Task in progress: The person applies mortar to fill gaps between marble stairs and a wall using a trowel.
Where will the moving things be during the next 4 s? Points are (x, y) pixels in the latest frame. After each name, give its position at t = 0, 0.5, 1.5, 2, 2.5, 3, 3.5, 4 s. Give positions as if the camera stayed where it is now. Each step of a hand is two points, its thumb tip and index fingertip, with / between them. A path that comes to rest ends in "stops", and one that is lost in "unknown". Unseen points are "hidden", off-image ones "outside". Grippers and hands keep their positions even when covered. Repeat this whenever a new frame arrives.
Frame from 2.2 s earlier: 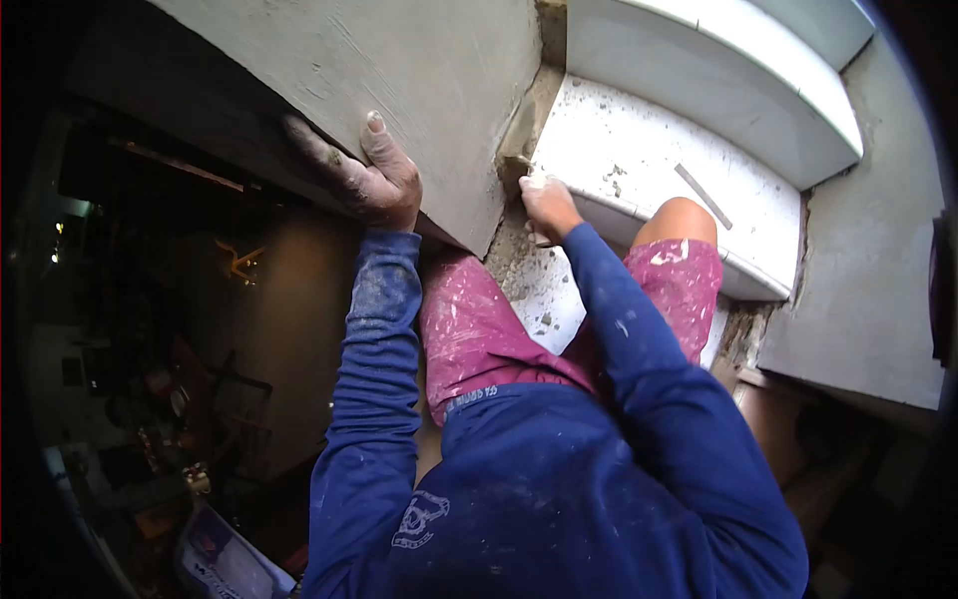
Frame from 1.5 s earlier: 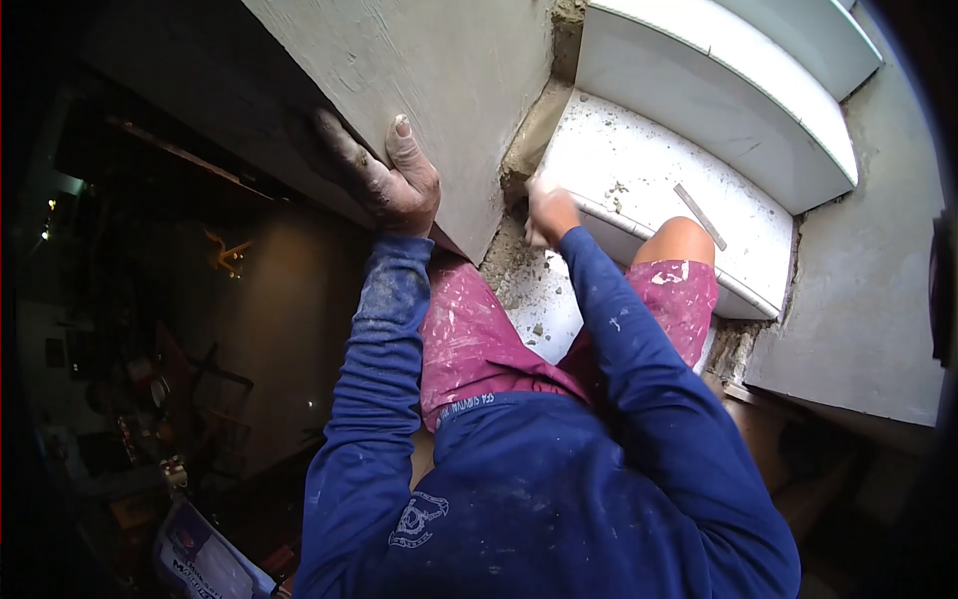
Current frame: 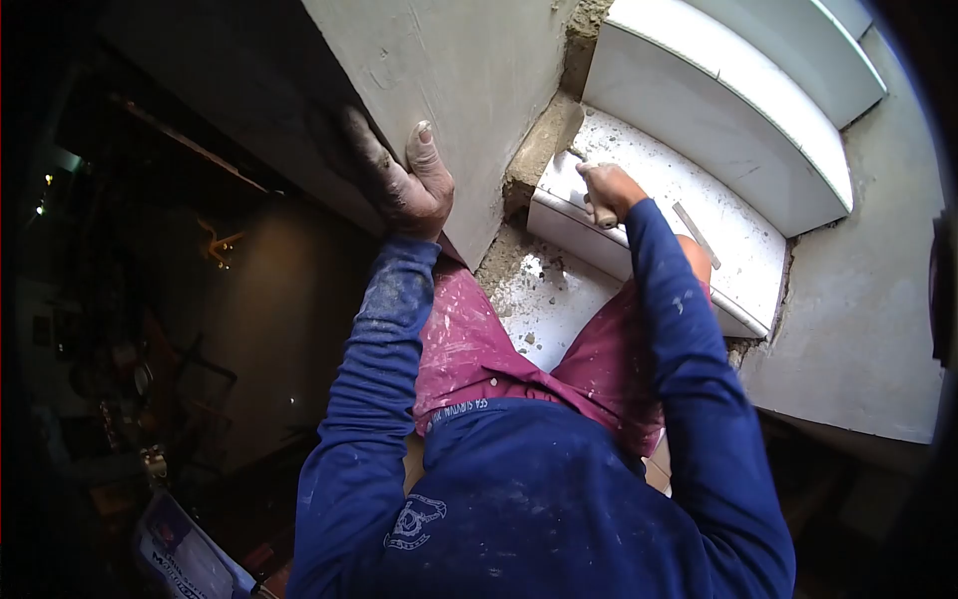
pointed trowel with wooden handle: (569, 144) (545, 193) (724, 224) hidden hidden hidden hidden (720, 212)
flat gray metal strip: (695, 235) (695, 235) (695, 235) (653, 145) hidden hidden hidden (563, 145)
left hand: (426, 127)/(341, 108) (417, 128)/(340, 110) (550, 203)/(543, 175) (473, 81)/(491, 10) (429, 97)/(415, 48) (414, 100)/(393, 56) (419, 95)/(400, 53) (415, 82)/(409, 43)
right hand: (577, 166)/(584, 185) (582, 221)/(591, 227) (738, 255)/(748, 237) (668, 156)/(663, 147) (551, 122)/(549, 121) (546, 167)/(544, 162) (551, 177)/(545, 169) (571, 155)/(563, 150)

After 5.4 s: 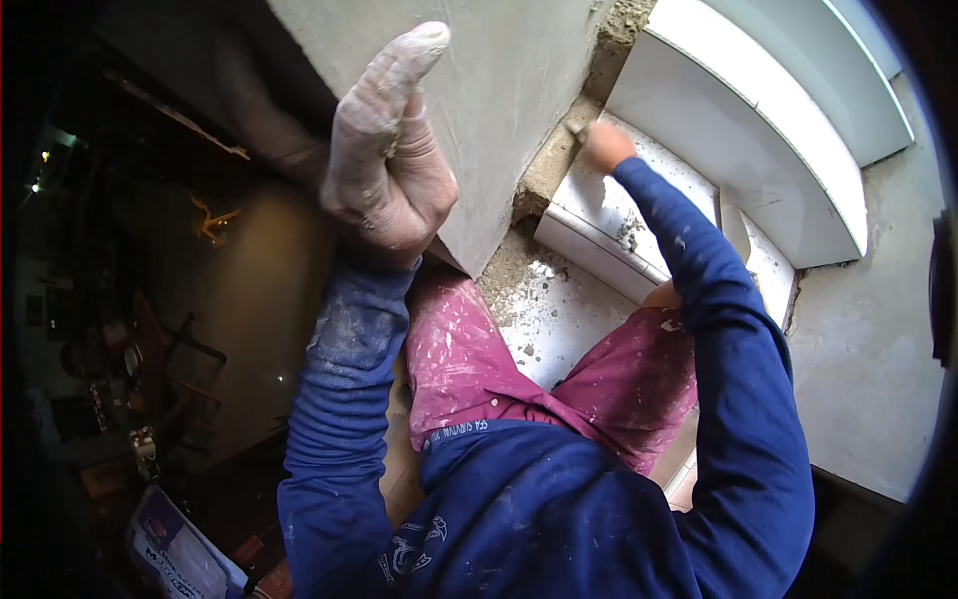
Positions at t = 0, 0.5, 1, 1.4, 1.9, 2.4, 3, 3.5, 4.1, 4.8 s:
pointed trowel with wooden handle: (735, 237) (735, 237) (735, 237) (735, 237) (735, 237) (735, 237) (779, 233) (638, 219) (633, 213) (608, 213)
flat gray metal strip: (576, 132) (561, 180) (556, 189) (553, 201) (548, 220) (705, 260) stops
left hand: (413, 95)/(417, 41) (370, 122)/(401, 64) (419, 136)/(428, 63) (433, 108)/(433, 53) (420, 96)/(449, 49) (602, 215)/(607, 190) (562, 204)/(557, 191) (553, 202)/(549, 204) (560, 202)/(548, 201) (545, 211)/(541, 203)
right hand: (587, 138)/(589, 143) (572, 197)/(561, 190) (584, 198)/(579, 201) (597, 113)/(597, 112) (574, 227)/(571, 227) (748, 262)/(757, 250) (774, 308)/(788, 293) (634, 316)/(632, 301) (618, 305)/(628, 287) (600, 298)/(616, 279)

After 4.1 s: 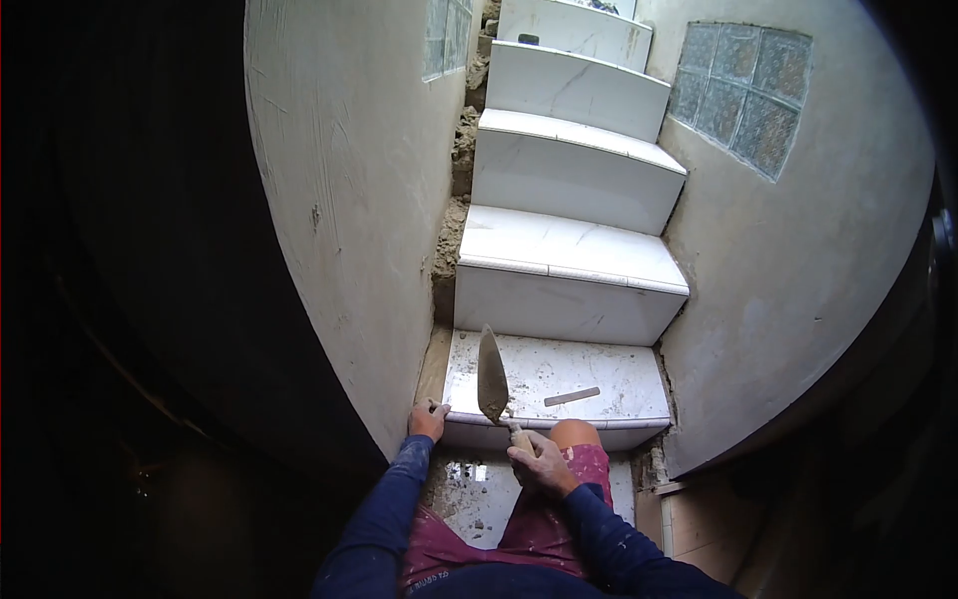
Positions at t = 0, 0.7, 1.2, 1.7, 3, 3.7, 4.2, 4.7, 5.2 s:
pointed trowel with wooden handle: (494, 392) (477, 400) (449, 381) (439, 371) (438, 361) (433, 383) (444, 365) (439, 386) (441, 375)
left hand: (448, 408)/(439, 411) (440, 419)/(436, 415) (436, 417)/(437, 411) (430, 417)/(436, 415) (451, 383)/(459, 391) (449, 401)/(458, 410) (456, 387)/(454, 398) (445, 410)/(454, 411) (453, 396)/(462, 402)
right hand: (509, 450)/(512, 438) (493, 450)/(498, 436) (456, 416)/(462, 404) (448, 403)/(458, 386) (444, 398)/(456, 377) (445, 414)/(454, 397) (448, 393)/(458, 386) (440, 419)/(454, 396) (449, 409)/(451, 387)

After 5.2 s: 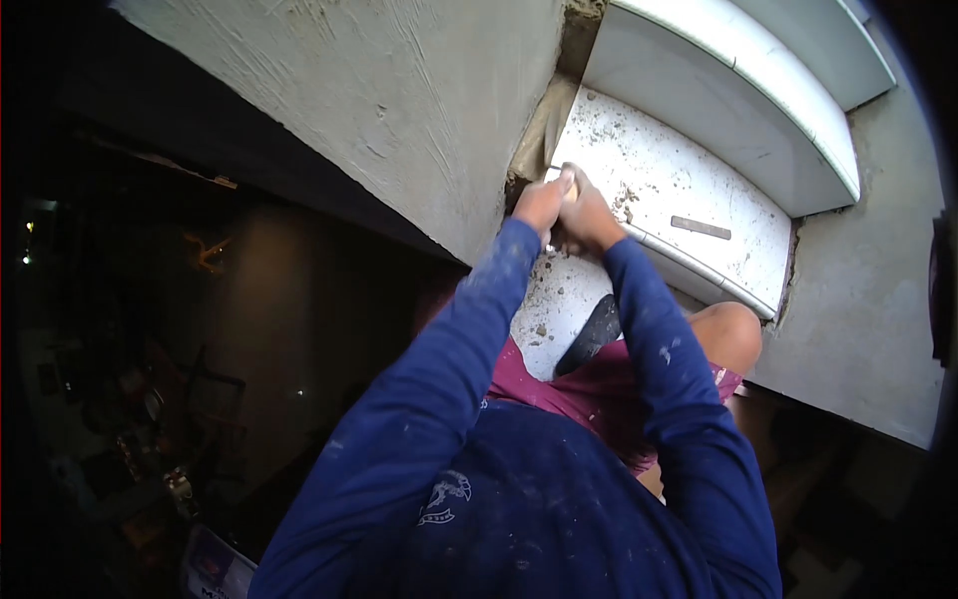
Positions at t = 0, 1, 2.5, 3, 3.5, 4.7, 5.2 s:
pointed trowel with wooden handle: (554, 139) (580, 126) (533, 168) (528, 160) (530, 173) (562, 161) (540, 174)
left hand: (564, 173)/(573, 183) (396, 266)/(320, 217) (447, 170)/(329, 156) (449, 156)/(332, 139) (441, 166)/(328, 158) stops
right hand: (556, 191)/(565, 160) (558, 183)/(556, 189) (528, 203)/(536, 210) (527, 207)/(534, 219) (529, 214)/(537, 221) (548, 214)/(554, 225) (540, 223)/(556, 228)

